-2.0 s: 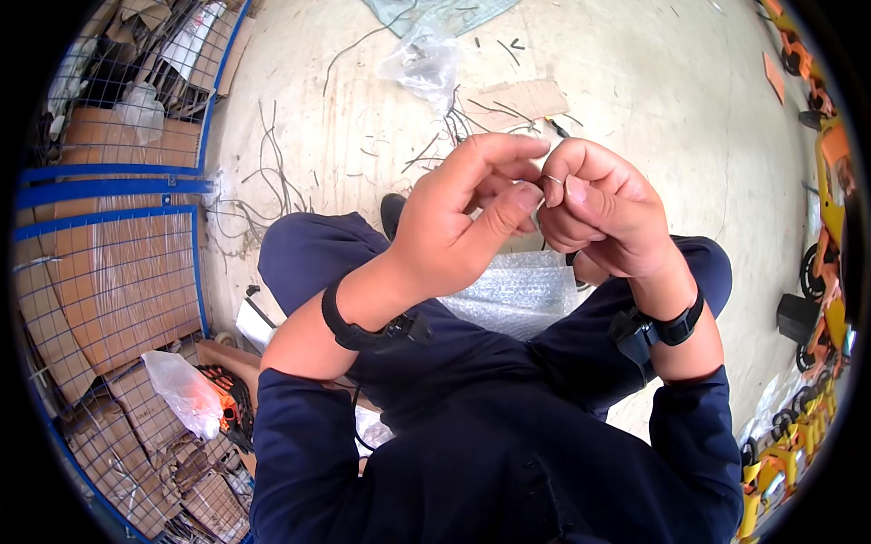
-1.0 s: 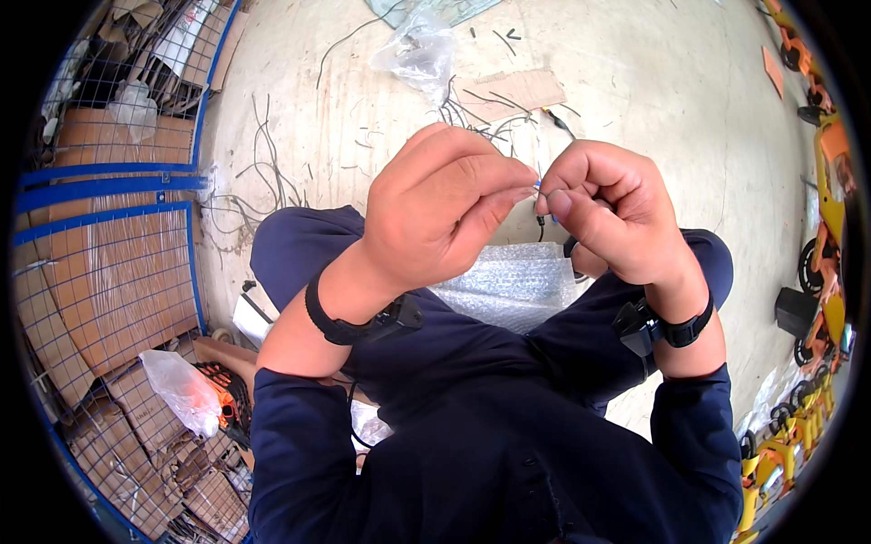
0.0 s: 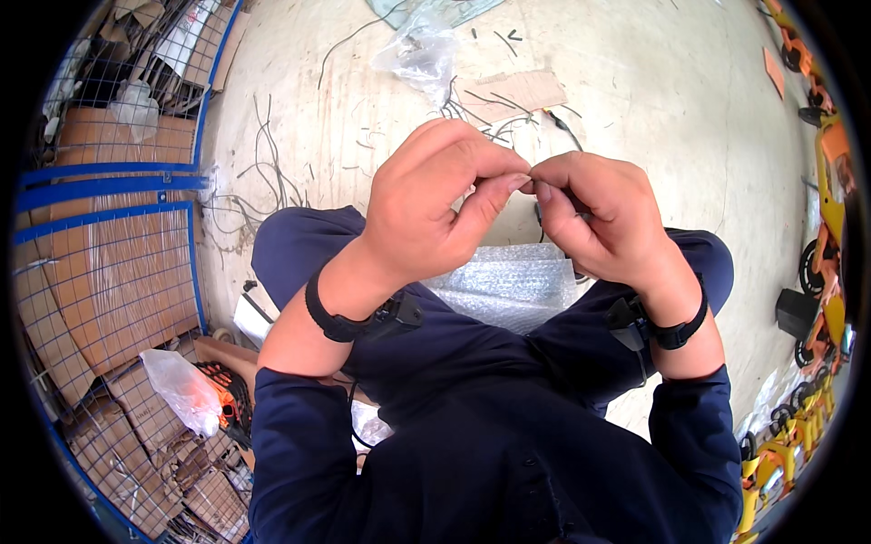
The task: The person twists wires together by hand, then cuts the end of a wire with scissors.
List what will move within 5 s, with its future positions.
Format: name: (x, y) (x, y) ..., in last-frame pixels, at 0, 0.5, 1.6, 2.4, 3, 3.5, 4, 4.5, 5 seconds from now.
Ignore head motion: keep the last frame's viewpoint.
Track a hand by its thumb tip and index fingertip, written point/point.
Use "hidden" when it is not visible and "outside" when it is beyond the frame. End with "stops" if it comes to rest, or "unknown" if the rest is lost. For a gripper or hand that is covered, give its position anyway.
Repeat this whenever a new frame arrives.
thin black wire with stripped end: (532, 181) (528, 189) (530, 170) (523, 179) (524, 203) (533, 242) (539, 243) (541, 224) (545, 224)
left hand: (508, 180)/(513, 168) (509, 187)/(516, 172) (514, 176)/(518, 164) (497, 173)/(495, 171) (509, 210)/(496, 219) (507, 221)/(499, 260) (498, 220)/(477, 269) (469, 196)/(447, 255) (467, 195)/(446, 251)
right hand: (547, 195)/(539, 185) (540, 211)/(519, 207) (544, 185)/(540, 185) (542, 183)/(534, 193) (536, 220)/(531, 225) (557, 230)/(543, 255) (582, 230)/(561, 256) (604, 212)/(583, 243) (608, 210)/(589, 241)

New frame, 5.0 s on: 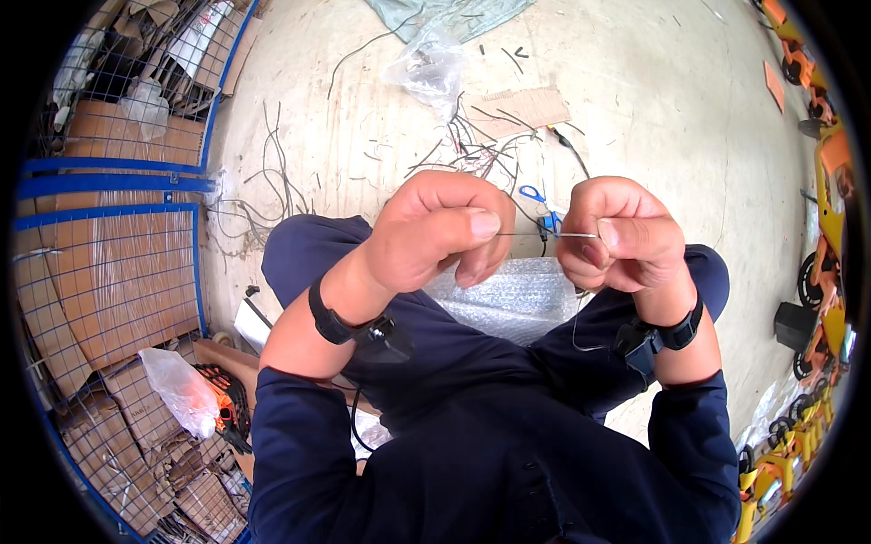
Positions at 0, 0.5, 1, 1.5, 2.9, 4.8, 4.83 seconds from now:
thin black wire with stripped end: (551, 235) (559, 202) (547, 195) (530, 213) (528, 225) (537, 221) (536, 220)
left hand: (482, 207)/(460, 258) (524, 211)/(532, 185) (521, 212)/(520, 210) (514, 206)/(514, 210) (500, 185)/(498, 244) (515, 196)/(518, 241) (513, 193)/(518, 240)
right hand: (608, 223)/(590, 251) (590, 183)/(579, 202) (558, 189)/(550, 175) (543, 218)/(535, 221) (558, 234)/(527, 247) (557, 221)/(539, 238) (557, 218)/(538, 236)

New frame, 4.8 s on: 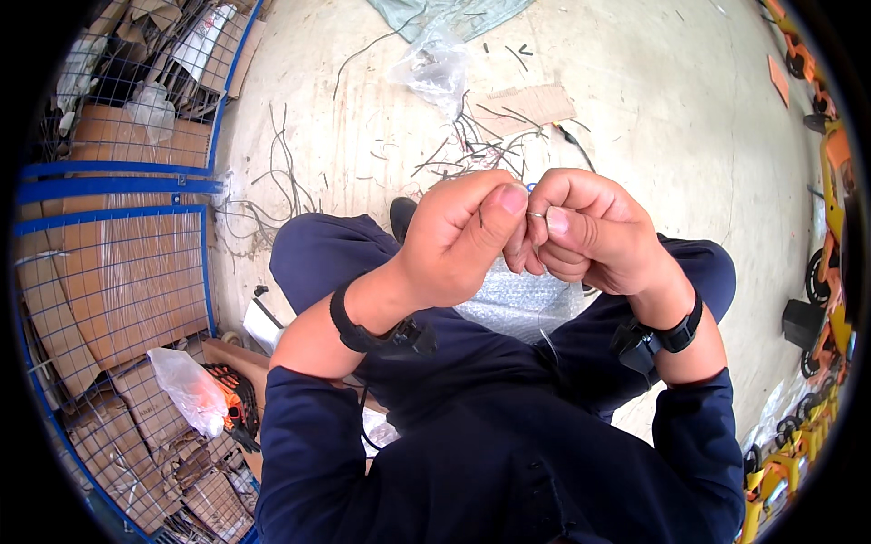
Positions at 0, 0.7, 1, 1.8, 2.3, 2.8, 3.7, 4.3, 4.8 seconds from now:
thin black wire with stripped end: (536, 215) (540, 199) (553, 184) (533, 180) (525, 207) (524, 197) (534, 193) (532, 211) (541, 197)
left hand: (513, 189)/(519, 235) (511, 196)/(521, 230) (509, 177)/(523, 146) (515, 174)/(509, 163) (520, 196)/(508, 202) (491, 158)/(502, 198) (523, 186)/(509, 192) (527, 199)/(506, 213) (503, 164)/(498, 230)
right hand: (557, 212)/(539, 231) (568, 193)/(547, 216) (572, 189)/(554, 199) (548, 196)/(535, 195) (534, 215)/(525, 227) (544, 209)/(518, 216) (541, 202)/(531, 215) (547, 218)/(535, 236) (571, 201)/(550, 230)

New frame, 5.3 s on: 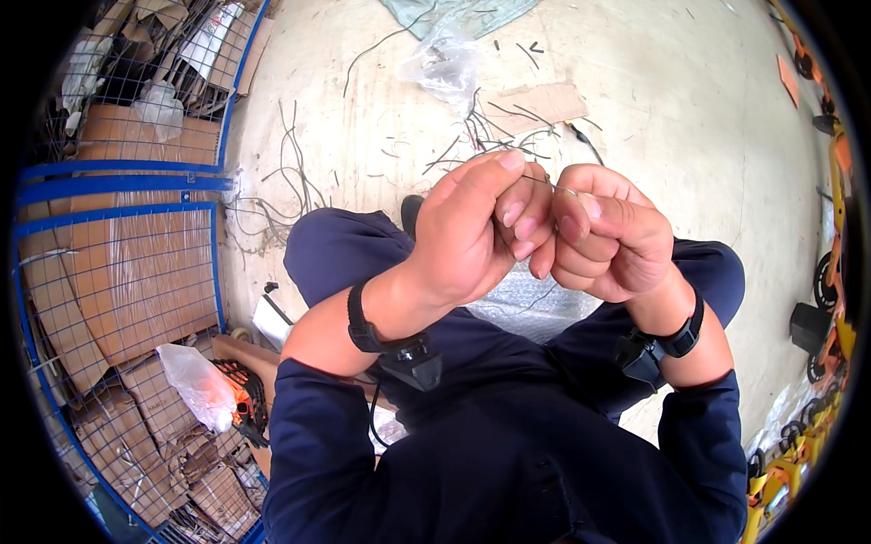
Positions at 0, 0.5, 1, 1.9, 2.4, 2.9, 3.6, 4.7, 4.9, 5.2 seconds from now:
thin black wire with stripped end: (553, 186) (580, 186) (557, 181) (554, 177) (584, 225) (585, 186) (559, 236) (577, 212) (585, 197) (574, 213)
left hand: (503, 147)/(501, 214) (538, 187)/(543, 132) (535, 184)/(538, 178) (529, 185)/(534, 174) (490, 147)/(489, 148) (537, 184)/(504, 173) (549, 213)/(524, 263) (507, 165)/(517, 253) (509, 159)/(552, 212) (556, 212)/(547, 208)
right hand: (598, 195)/(577, 229) (618, 185)/(606, 222) (574, 185)/(566, 178) (573, 186)/(573, 181) (598, 226)/(593, 233) (596, 184)/(587, 200) (573, 232)/(564, 248) (634, 205)/(612, 229) (628, 192)/(610, 213) (587, 205)/(576, 220)

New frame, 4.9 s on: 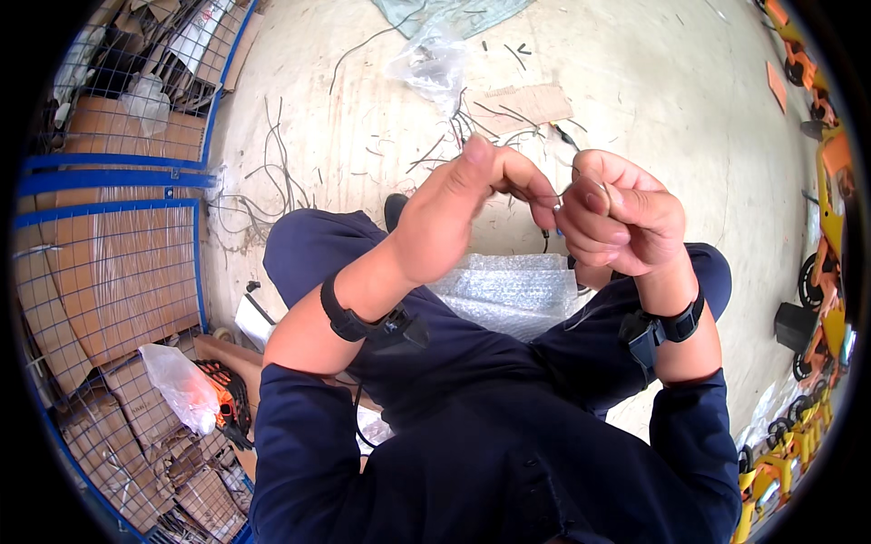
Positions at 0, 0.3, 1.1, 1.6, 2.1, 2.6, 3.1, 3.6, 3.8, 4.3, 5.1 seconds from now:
thin black wire with stripped end: (574, 190) (562, 207) (549, 209) (557, 237) (558, 237) (550, 215) (543, 231) (548, 230) (548, 221) (547, 216) (540, 236)
left hand: (500, 152)/(541, 206) (545, 207)/(535, 203) (548, 218)/(516, 216) (539, 234)/(538, 267) (524, 239)/(509, 281) (544, 208)/(520, 228) (533, 218)/(511, 251) (517, 217)/(486, 267) (506, 205)/(473, 257) (538, 209)/(521, 217) (519, 198)/(497, 242)
right hand: (618, 186)/(599, 207) (576, 200)/(565, 215) (558, 211)/(551, 216) (580, 228)/(568, 255) (600, 213)/(579, 240) (557, 216)/(549, 229) (548, 233)/(543, 238) (591, 213)/(570, 251) (601, 204)/(579, 245) (559, 215)/(550, 238) (579, 214)/(561, 228)

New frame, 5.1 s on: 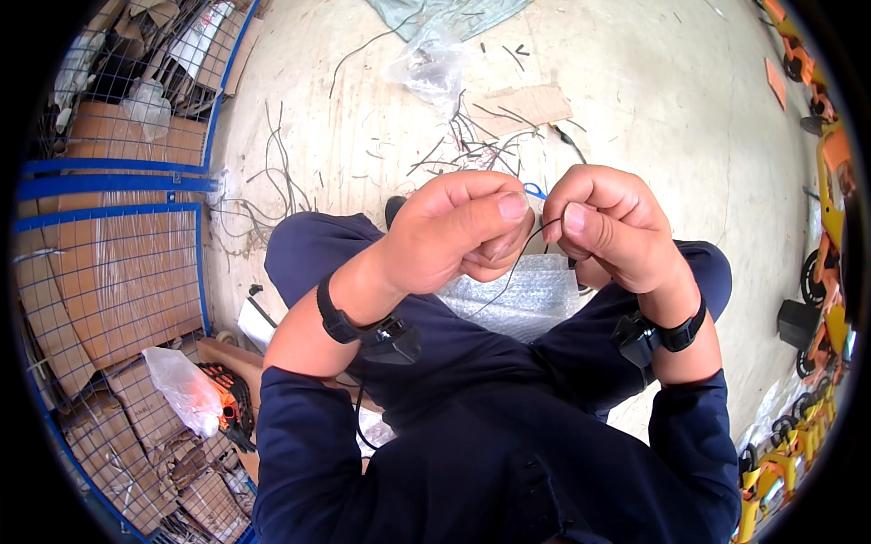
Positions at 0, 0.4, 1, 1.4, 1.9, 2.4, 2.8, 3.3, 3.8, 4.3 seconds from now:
thin black wire with stripped end: (533, 235) (539, 203) (538, 203) (536, 195) (527, 198) (520, 197) (515, 189) (512, 195) stops
left hand: (512, 197)/(491, 242) (500, 174)/(508, 176) (522, 196)/(518, 193) (520, 196)/(517, 188) (513, 194)/(510, 188) (510, 187)/(498, 191) (505, 180)/(492, 188) (501, 186)/(488, 196) stops
right hand: (573, 213)/(555, 227) (572, 197)/(553, 207) (557, 207)/(548, 206) (553, 209)/(544, 197) (540, 213)/(530, 206) (540, 203)/(533, 194) (530, 197)/(525, 188) (525, 206)/(521, 191) (525, 205)/(513, 202) (526, 216)/(517, 208)

